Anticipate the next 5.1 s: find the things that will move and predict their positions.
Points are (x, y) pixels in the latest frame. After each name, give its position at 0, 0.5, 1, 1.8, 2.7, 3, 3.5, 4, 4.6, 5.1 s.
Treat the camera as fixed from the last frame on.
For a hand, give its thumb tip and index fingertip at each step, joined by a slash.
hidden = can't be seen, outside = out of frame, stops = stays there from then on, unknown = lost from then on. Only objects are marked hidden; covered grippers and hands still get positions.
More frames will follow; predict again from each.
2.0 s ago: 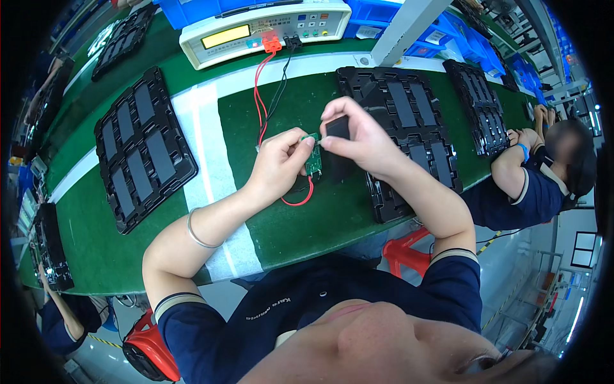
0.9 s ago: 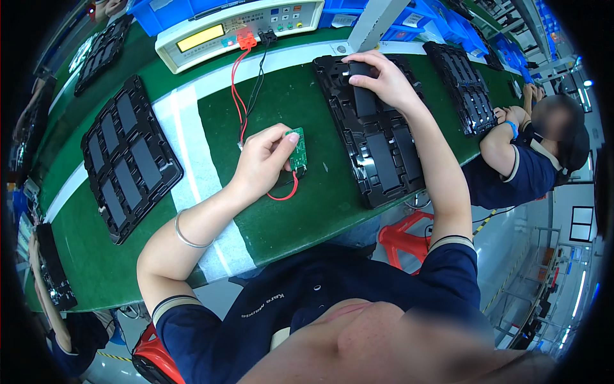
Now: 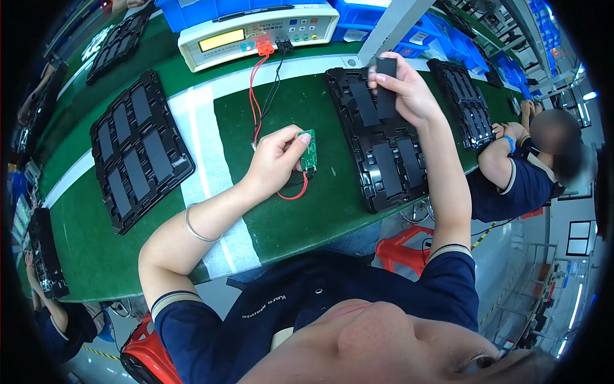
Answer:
flat black phone battery: (386, 88) (321, 133) (319, 131) hidden (410, 85) (396, 100) (387, 101) stops
flat black phone battery: (410, 102) (410, 102) (410, 102) (410, 102) (410, 102) (411, 102) (413, 101) (377, 96) (323, 139) (322, 137)
left hand: (308, 139)/(307, 149) (300, 129)/(305, 138) (301, 133)/(306, 142) (304, 135)/(304, 147) (304, 130)/(305, 143) unknown
right hand: (375, 79)/(376, 63) (310, 131)/(310, 117) (307, 133)/(313, 115) unknown

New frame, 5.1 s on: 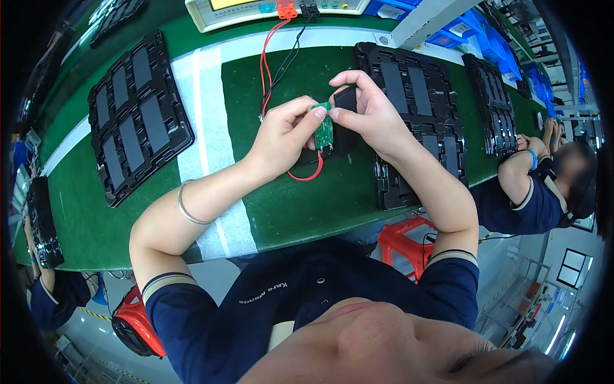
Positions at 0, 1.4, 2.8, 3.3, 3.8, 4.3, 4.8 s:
flat black phone battery: (345, 119) (458, 92) (443, 95) stops
flat black phone battery: (451, 157) (451, 157) (458, 159) (424, 125) (354, 122) (350, 123) (349, 125)
right hand: (332, 112)/(333, 83) (458, 77)/(466, 70) (456, 140)/(462, 127) (427, 103)/(428, 82) (339, 109)/(346, 86) (333, 114)/(342, 89) (330, 114)/(338, 93)

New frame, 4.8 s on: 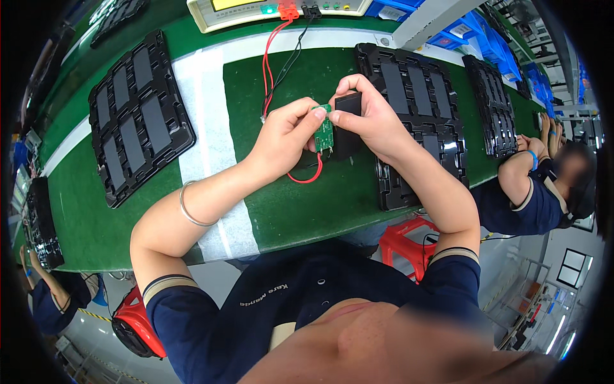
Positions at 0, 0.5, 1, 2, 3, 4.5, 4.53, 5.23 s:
flat black phone battery: (348, 126) (351, 125) (347, 128) (467, 133) (462, 158) hidden hidden (454, 162)
flat black phone battery: (431, 148) (431, 148) (431, 148) (431, 148) (431, 148) (435, 162) (433, 159) (348, 126)
right hand: (329, 116)/(337, 94) (334, 118)/(337, 91) (329, 120)/(336, 95) (461, 115)/(471, 104) (457, 139)/(463, 126) (426, 160)/(434, 126) (424, 157)/(431, 124) (334, 117)/(342, 95)

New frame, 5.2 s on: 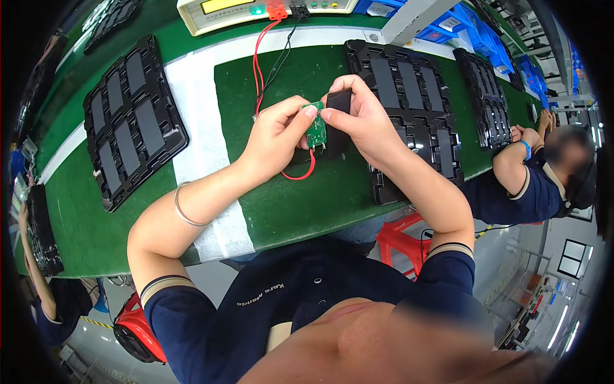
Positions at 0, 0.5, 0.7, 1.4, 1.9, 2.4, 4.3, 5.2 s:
left hand: (313, 110)/(317, 119) (313, 111)/(318, 121) (315, 111)/(319, 120) (316, 116)/(311, 126) (318, 113)/(316, 125) (318, 122)/(314, 124) (317, 114)/(317, 122) (316, 116)/(314, 126)

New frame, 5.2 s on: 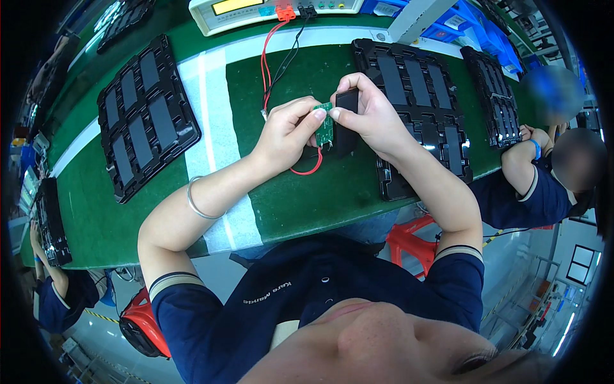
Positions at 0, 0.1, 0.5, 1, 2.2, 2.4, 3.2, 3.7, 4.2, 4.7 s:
flat black phone battery: (346, 122) (345, 123) (367, 127) (448, 155) hidden hidden (430, 139) stops
flat black phone battery: hidden hidden hidden (406, 154) (392, 131) (354, 110) (347, 115) stops
right hand: (332, 115)/(338, 92) (331, 114)/(337, 90) (358, 113)/(366, 88) (443, 143)/(452, 125) (384, 120)/(381, 96) (344, 93)/(339, 70) (333, 111)/(336, 85) stops

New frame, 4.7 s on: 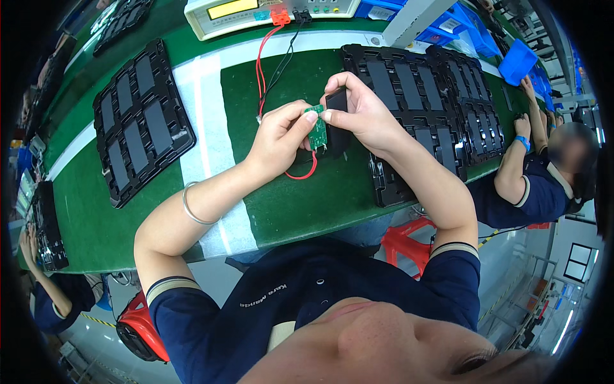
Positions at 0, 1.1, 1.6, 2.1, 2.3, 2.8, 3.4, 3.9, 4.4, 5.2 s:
flat black phone battery: (382, 85) (382, 85) (382, 85) (382, 85) (383, 88) (389, 83) (371, 91) (341, 116) (334, 116) (341, 120)
flat black phone battery: (337, 122) (407, 110) (405, 158) (401, 160) (401, 160) (401, 160) (401, 160) hidden hidden hidden
right hand: (323, 116)/(327, 91) (397, 88)/(407, 64) (393, 147)/(401, 125) (403, 113)/(397, 99) (382, 67)/(376, 55) (378, 63)/(378, 47) (358, 68)/(355, 48) (326, 111)/(330, 88) (319, 115)/(326, 91) (326, 118)/(332, 94)

